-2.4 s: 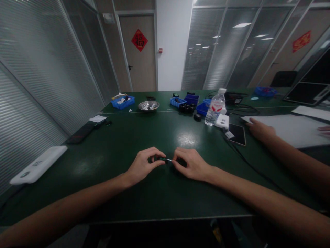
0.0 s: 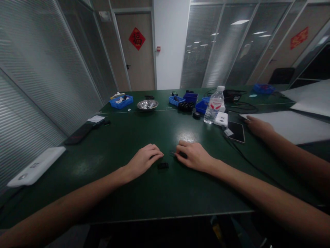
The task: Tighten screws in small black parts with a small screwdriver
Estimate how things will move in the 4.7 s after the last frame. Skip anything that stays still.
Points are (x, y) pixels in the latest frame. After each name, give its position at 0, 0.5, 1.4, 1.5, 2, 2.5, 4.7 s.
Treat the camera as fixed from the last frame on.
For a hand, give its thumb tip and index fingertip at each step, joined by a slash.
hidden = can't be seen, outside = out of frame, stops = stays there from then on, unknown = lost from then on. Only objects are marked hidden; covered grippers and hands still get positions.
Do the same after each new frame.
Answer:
small screwdriver: (179, 154) (179, 154) (179, 154) (179, 154) (179, 154) (179, 153) (172, 152)
small black plastic part: (163, 165) (163, 165) (163, 165) (163, 165) (163, 165) (162, 165) (93, 141)
left hand: (161, 157)/(164, 158) (160, 154)/(162, 157) (155, 159)/(163, 159) (154, 159)/(164, 159) (155, 158)/(164, 158) (165, 170)/(169, 160) (92, 140)/(93, 138)
right hand: (177, 155)/(179, 155) (178, 155)/(179, 155) (178, 155)/(179, 155) (178, 155)/(179, 155) (178, 155)/(179, 155) (177, 154)/(178, 152) (175, 156)/(173, 152)

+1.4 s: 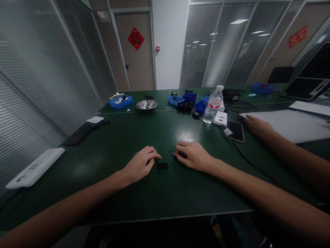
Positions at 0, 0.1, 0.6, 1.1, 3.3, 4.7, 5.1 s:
small screwdriver: (178, 154) (178, 154) (178, 154) (178, 153) (171, 152) stops
small black plastic part: (162, 165) (162, 165) (162, 165) (161, 165) (92, 141) stops
left hand: (154, 159)/(162, 159) (154, 159)/(163, 159) (154, 159)/(163, 158) (165, 170)/(168, 160) (91, 141)/(92, 138) (91, 141)/(91, 139) (94, 140)/(92, 140)
right hand: (177, 155)/(179, 155) (177, 155)/(178, 155) (177, 155)/(179, 155) (177, 154)/(177, 152) (174, 156)/(172, 152) stops

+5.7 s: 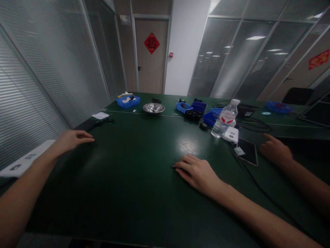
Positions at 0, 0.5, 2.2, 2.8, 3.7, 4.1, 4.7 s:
small screwdriver: (176, 167) (176, 167) (175, 165) (176, 167) (179, 169) (179, 172) (179, 174)
small black plastic part: hidden hidden hidden (88, 141) (163, 166) (163, 169) (165, 170)
right hand: (180, 170)/(176, 166) (180, 170)/(175, 166) (179, 169)/(175, 166) (179, 170)/(176, 167) (182, 172)/(177, 168) (181, 176)/(177, 171) (180, 177)/(177, 175)

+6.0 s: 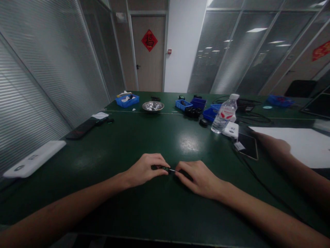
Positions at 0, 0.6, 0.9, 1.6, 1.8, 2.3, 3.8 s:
small black plastic part: (163, 169) (164, 168) (168, 169) (168, 175) (167, 175) (165, 170) (163, 171)
left hand: (167, 174)/(172, 170) (168, 173)/(174, 169) (172, 175)/(176, 172) (170, 180)/(177, 175) (171, 180)/(177, 176) (171, 177)/(177, 171) (167, 177)/(163, 171)

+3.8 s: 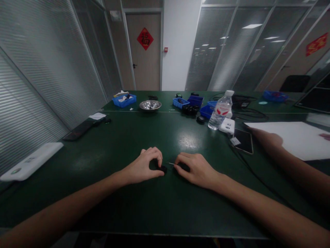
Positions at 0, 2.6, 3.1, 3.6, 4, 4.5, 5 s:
small screwdriver: (177, 165) hidden hidden hidden (184, 147) stops
small black plastic part: (161, 169) (161, 168) (161, 168) (161, 168) (161, 168) (161, 168) (134, 145)

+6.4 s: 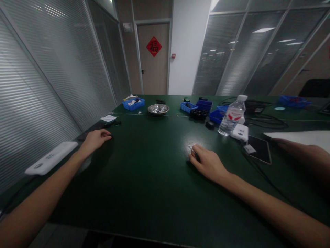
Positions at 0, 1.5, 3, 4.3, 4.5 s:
small screwdriver: (194, 153) (195, 153) (187, 168) (186, 172) (186, 172)
small black plastic part: (109, 136) (110, 137) (169, 165) (171, 169) (171, 168)
left hand: (111, 137)/(110, 135) (110, 138)/(113, 137) (176, 172)/(178, 161) (177, 174)/(180, 170) (176, 174)/(180, 169)
right hand: (192, 156)/(194, 158) (192, 156)/(195, 158) (187, 171)/(182, 166) (186, 174)/(186, 174) (186, 175)/(186, 174)

